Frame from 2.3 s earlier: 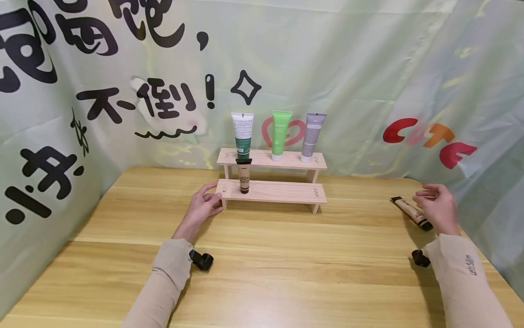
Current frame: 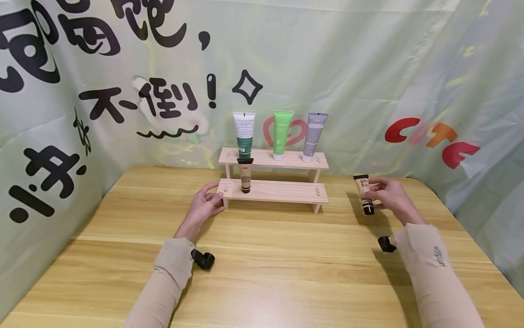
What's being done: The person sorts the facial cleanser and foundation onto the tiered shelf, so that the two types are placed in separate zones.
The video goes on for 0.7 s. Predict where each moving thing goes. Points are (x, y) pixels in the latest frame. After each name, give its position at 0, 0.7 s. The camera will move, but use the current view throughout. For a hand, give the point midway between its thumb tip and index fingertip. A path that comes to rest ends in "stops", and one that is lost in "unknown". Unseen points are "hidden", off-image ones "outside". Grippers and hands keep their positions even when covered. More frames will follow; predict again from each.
beige foundation tube with black cap: (364, 195) (345, 183)
right hand: (371, 187) (352, 177)

